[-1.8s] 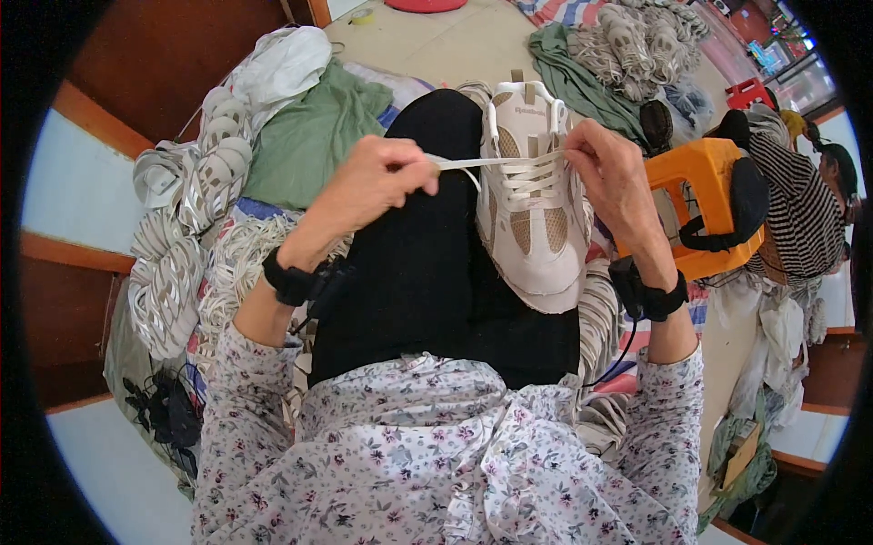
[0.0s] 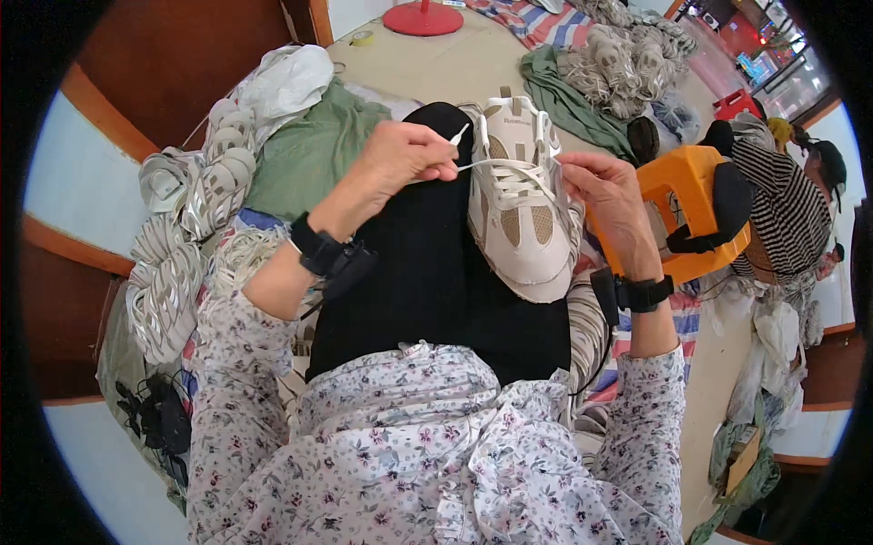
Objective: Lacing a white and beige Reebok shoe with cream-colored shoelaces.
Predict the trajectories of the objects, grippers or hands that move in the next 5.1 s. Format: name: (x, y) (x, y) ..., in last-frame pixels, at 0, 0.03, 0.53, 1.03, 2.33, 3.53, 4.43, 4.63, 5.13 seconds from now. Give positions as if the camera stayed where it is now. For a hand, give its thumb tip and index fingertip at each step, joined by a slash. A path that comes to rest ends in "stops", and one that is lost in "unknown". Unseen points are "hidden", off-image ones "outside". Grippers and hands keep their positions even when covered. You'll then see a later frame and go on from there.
cream shoelace: (510, 169) (510, 169) (516, 175) (506, 178) (509, 181) (527, 177) (522, 199) (519, 199) (519, 177)
left hand: (452, 145)/(455, 153) (455, 147)/(457, 156) (474, 164)/(464, 169) (478, 164)/(467, 169) (478, 159)/(470, 162) (517, 131)/(518, 131) (537, 161)/(537, 156) (534, 162)/(531, 155) (508, 125)/(504, 124)
right hand: (569, 169)/(562, 163) (567, 168)/(559, 163) (565, 160)/(561, 155) (519, 158)/(519, 151) (511, 159)/(509, 151) (610, 124)/(609, 121) (558, 168)/(562, 171) (553, 170)/(558, 173) (636, 152)/(634, 156)

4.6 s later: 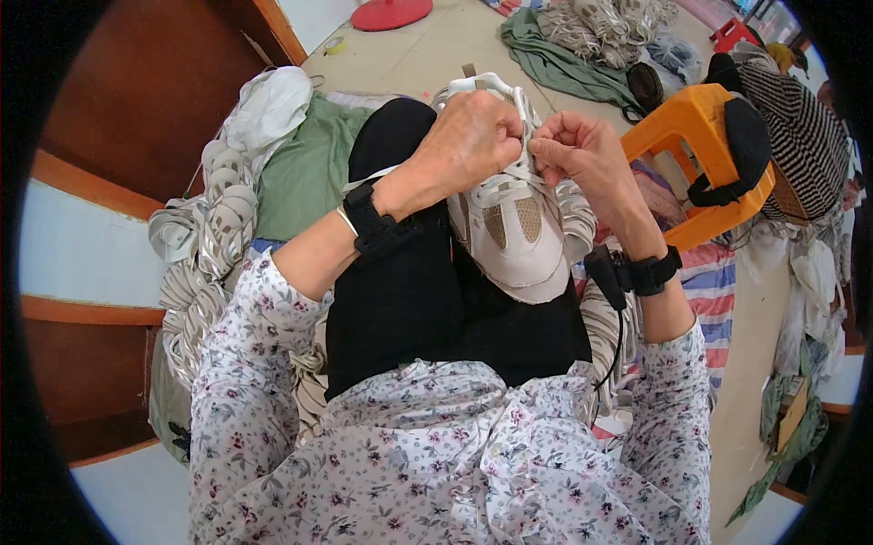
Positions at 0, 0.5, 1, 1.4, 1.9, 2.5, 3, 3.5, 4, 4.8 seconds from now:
white and beige Reebok shoe: (507, 198) (510, 196) (508, 196) (513, 195) (530, 193) (532, 193) (523, 195) (523, 193) (522, 188) (514, 191)
cream shoelace: (505, 183) (501, 159) (481, 158) (485, 157) (504, 154) (507, 155) (507, 157) (515, 152) (516, 158) (488, 147)
left hand: (511, 140)/(509, 134) (474, 109)/(471, 108) (264, 132)/(262, 137) (265, 145)/(265, 150) (184, 191)/(184, 194) (211, 162)/(213, 155) (454, 175)/(455, 186) (457, 169)/(467, 163) (528, 124)/(530, 127) (225, 98)/(240, 92)
right hand: (534, 144)/(540, 146) (623, 106)/(622, 110) (563, 137)/(566, 120) (531, 159)/(532, 147) (550, 143)/(546, 135) (544, 139)/(541, 136) (547, 126)/(547, 128) (732, 76)/(732, 85) (743, 54)/(725, 44) (512, 137)/(513, 140)

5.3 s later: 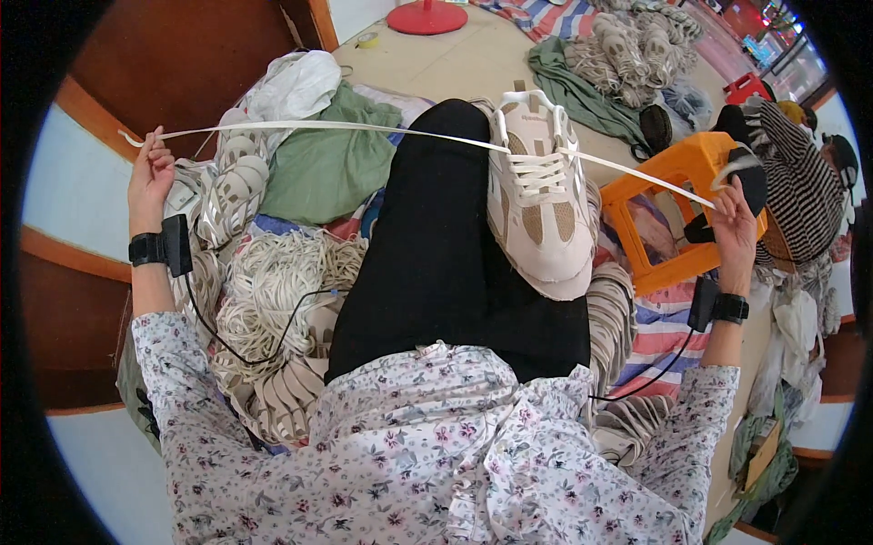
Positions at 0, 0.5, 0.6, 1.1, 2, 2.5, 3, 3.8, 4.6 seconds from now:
white and beige Reebok shoe: (540, 196) (550, 189) (545, 189) (533, 184) (537, 187) (543, 188) (545, 189) (542, 188) (553, 179)
left hand: (148, 134)/(158, 125) (162, 131)/(169, 118) (179, 128)/(189, 119) (405, 82)/(416, 89) (512, 113)/(509, 126) (507, 111)/(509, 126) (511, 108)/(512, 125) (496, 102)/(505, 119) (529, 154)/(530, 172)
right hand: (737, 187)/(730, 171) (774, 260)/(776, 256) (764, 255)/(766, 260) (712, 226)/(705, 227) (561, 143)/(564, 141) (563, 144)/(563, 142) (560, 151)/(557, 147) (556, 141)/(548, 132) (441, 356)/(433, 347)

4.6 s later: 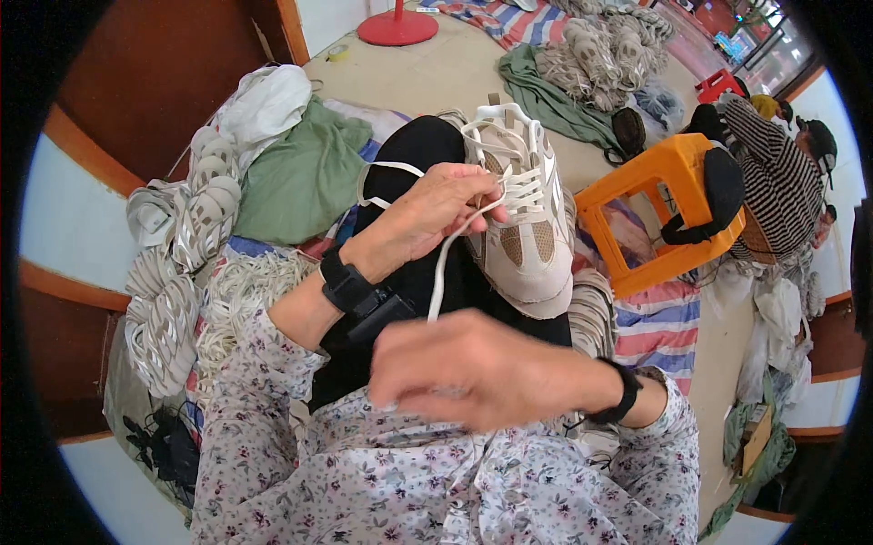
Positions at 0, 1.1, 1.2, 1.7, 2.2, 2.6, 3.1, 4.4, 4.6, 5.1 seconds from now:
white and beige Reebok shoe: (522, 211) (503, 214) (506, 210) (503, 208) (507, 206) (513, 210) (515, 205) (504, 213) (508, 213) (508, 226)
cream shoelace: (513, 189) (491, 183) (494, 179) (498, 182) (495, 175) (492, 180) (477, 195) (504, 192) (507, 193) (491, 195)
left hand: (497, 180)/(498, 199) (481, 188)/(481, 209) (482, 184)/(483, 205) (470, 177)/(479, 193) (378, 153)/(395, 163) (253, 169)/(273, 174) (394, 156)/(405, 160) (489, 160)/(476, 159) (501, 156)/(488, 157) (467, 186)/(486, 196)
right hand: (418, 403)/(409, 396) (511, 161)/(516, 164) (513, 156)/(522, 159) (519, 158)/(527, 155) (537, 162)/(535, 161) (524, 162)/(521, 156) (509, 225)/(513, 221) (534, 236)/(522, 216) (551, 191)/(541, 179) (520, 167)/(519, 166)

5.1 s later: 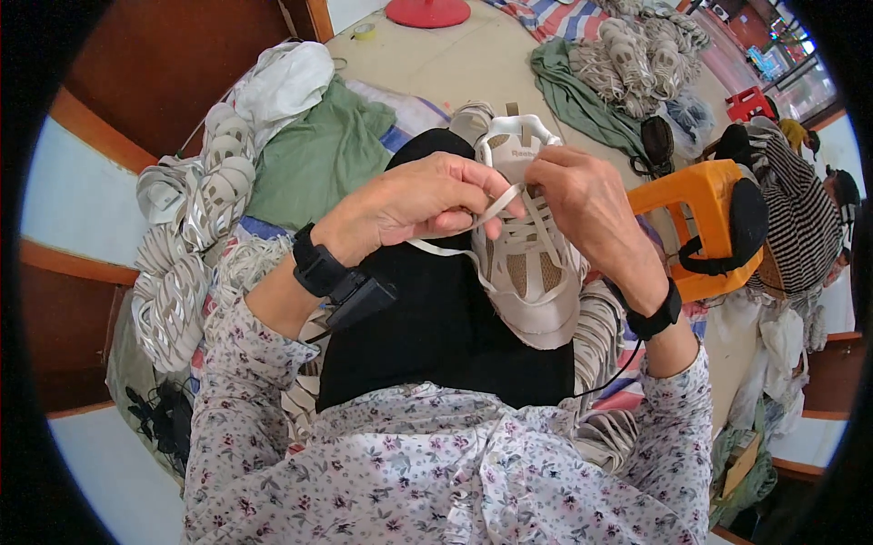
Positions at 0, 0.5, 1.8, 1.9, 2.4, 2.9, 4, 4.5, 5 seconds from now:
white and beige Reebok shoe: (528, 234) (527, 241) (523, 250) stops
left hand: (494, 203)/(512, 214) (524, 266)/(533, 243) (265, 187)/(266, 178) (294, 180)/(297, 169) (480, 187)/(463, 204) (486, 192)/(482, 186) (497, 227)/(478, 229) (508, 208)/(503, 196) (512, 203)/(501, 198)
right hand: (549, 186)/(547, 185) (544, 210)/(541, 186) (688, 245)/(681, 240) (674, 238)/(668, 233) (582, 221)/(586, 217) (594, 216)/(594, 200) (580, 231)/(577, 213) (579, 231)/(581, 224) (595, 223)/(592, 227)

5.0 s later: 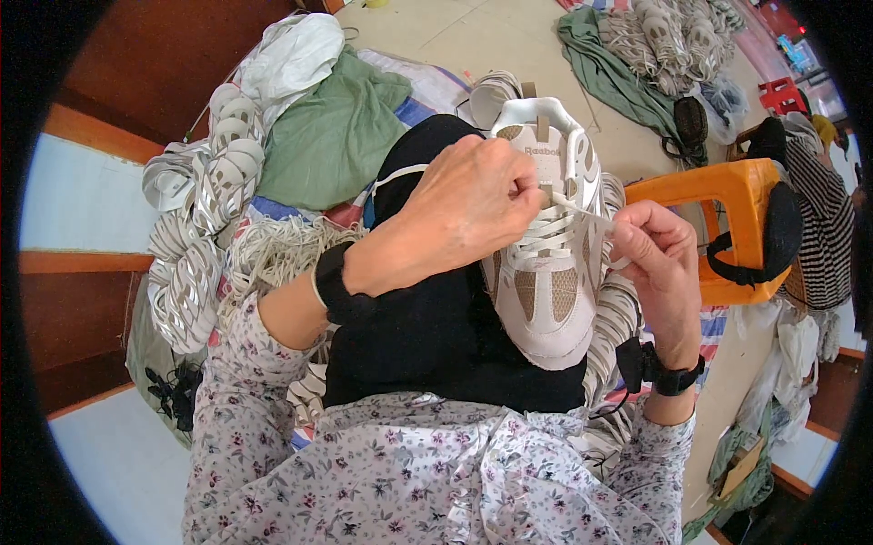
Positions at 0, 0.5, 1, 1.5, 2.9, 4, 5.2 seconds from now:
white and beige Reebok shoe: (544, 237) (545, 238) (540, 236) (545, 227) (552, 219) (563, 223) (562, 221)
cream shoelace: (551, 214) (543, 205) (538, 204) (538, 197) (550, 198) (540, 205) (558, 203)
left hand: (529, 196)/(517, 190) (485, 173)/(466, 174) (453, 187)/(443, 209) (165, 186)/(185, 165) (496, 189)/(492, 200) (508, 182)/(497, 191) (526, 187)/(512, 205)
right hand: (622, 225)/(619, 229) (633, 225)/(628, 233) (660, 224)/(662, 228) (727, 241)/(723, 223) (600, 191)/(596, 202) (542, 172)/(542, 165) (620, 136)/(616, 146)

